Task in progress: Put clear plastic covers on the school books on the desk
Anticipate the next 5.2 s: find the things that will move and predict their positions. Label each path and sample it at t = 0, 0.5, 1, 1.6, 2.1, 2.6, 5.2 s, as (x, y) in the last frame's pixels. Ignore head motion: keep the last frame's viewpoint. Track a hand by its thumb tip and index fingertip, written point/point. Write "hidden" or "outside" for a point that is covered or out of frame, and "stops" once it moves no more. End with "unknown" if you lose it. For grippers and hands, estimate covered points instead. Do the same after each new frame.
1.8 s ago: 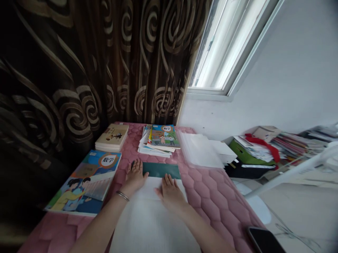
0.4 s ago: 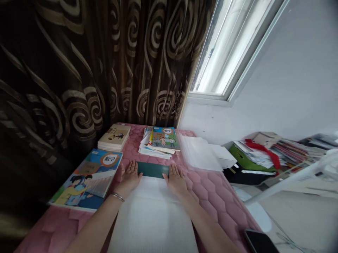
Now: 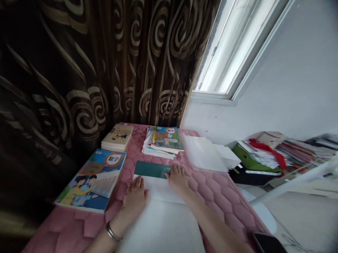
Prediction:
left hand: (144, 190)/(143, 180) (144, 191)/(143, 180) (145, 191)/(144, 181) (144, 190)/(144, 180) (182, 194)/(176, 180) (188, 195)/(180, 181) unknown
right hand: (165, 174)/(170, 166) (136, 160)/(145, 154) (133, 171)/(142, 159) (159, 176)/(161, 174) (180, 178)/(182, 179) unknown

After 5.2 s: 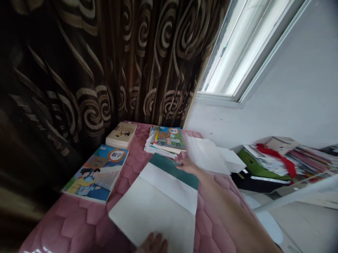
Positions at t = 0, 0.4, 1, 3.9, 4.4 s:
dark green book with clear plastic cover: (161, 200) (161, 195) (160, 194) (151, 189) (152, 189)

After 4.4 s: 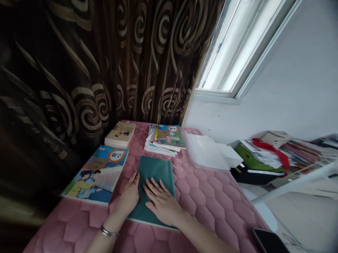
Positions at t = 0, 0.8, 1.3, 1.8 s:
dark green book with clear plastic cover: (154, 188) (154, 190) (153, 188) (169, 183)
left hand: (134, 185)/(139, 173) (129, 193)/(133, 183) (132, 185)/(133, 177) (149, 180)/(150, 174)
right hand: (147, 202)/(143, 186) (140, 187)/(137, 175) (172, 175)/(171, 177) (184, 173)/(183, 176)

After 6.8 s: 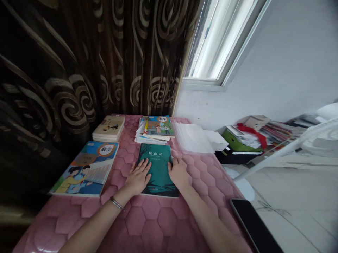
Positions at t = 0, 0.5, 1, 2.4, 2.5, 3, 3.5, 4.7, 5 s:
left hand: (149, 174)/(152, 163) (147, 189)/(150, 176) (145, 195)/(149, 178) (154, 154)/(154, 146) (152, 152)/(150, 145) (143, 163)/(146, 155) (139, 184)/(145, 173) (136, 192)/(138, 194) (136, 192)/(138, 194)
right hand: (170, 162)/(172, 159) (172, 170)/(168, 163) (172, 170)/(169, 163) (153, 150)/(156, 145) (155, 150)/(160, 145) (155, 163)/(158, 154) (171, 184)/(167, 175) (175, 195)/(173, 196) (176, 194)/(174, 196)

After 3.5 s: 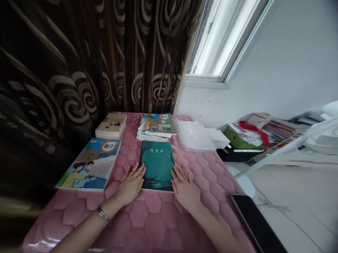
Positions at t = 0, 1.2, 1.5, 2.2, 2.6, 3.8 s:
left hand: (142, 180)/(147, 169) (139, 187)/(141, 189) (138, 187)/(140, 189) (139, 184)/(141, 184) (149, 188)/(152, 185) (140, 180)/(139, 182)
right hand: (173, 180)/(169, 172) (177, 190)/(175, 192) (178, 190)/(176, 191) (177, 186)/(176, 188) (165, 190)/(166, 185) (178, 185)/(178, 183)

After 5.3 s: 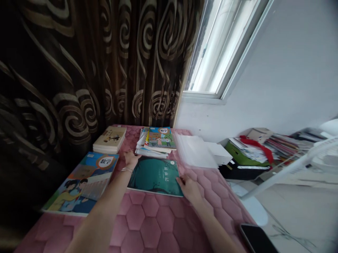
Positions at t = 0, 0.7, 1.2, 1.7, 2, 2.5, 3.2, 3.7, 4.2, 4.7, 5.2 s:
right hand: (179, 177)/(179, 180) (178, 175)/(177, 177) (180, 188)/(178, 181) (180, 188)/(177, 183) (178, 189)/(176, 182) (163, 192)/(161, 190) (170, 191)/(169, 192) (181, 193)/(176, 193) (187, 194)/(175, 192) (154, 191)/(153, 191) (173, 190)/(171, 191)

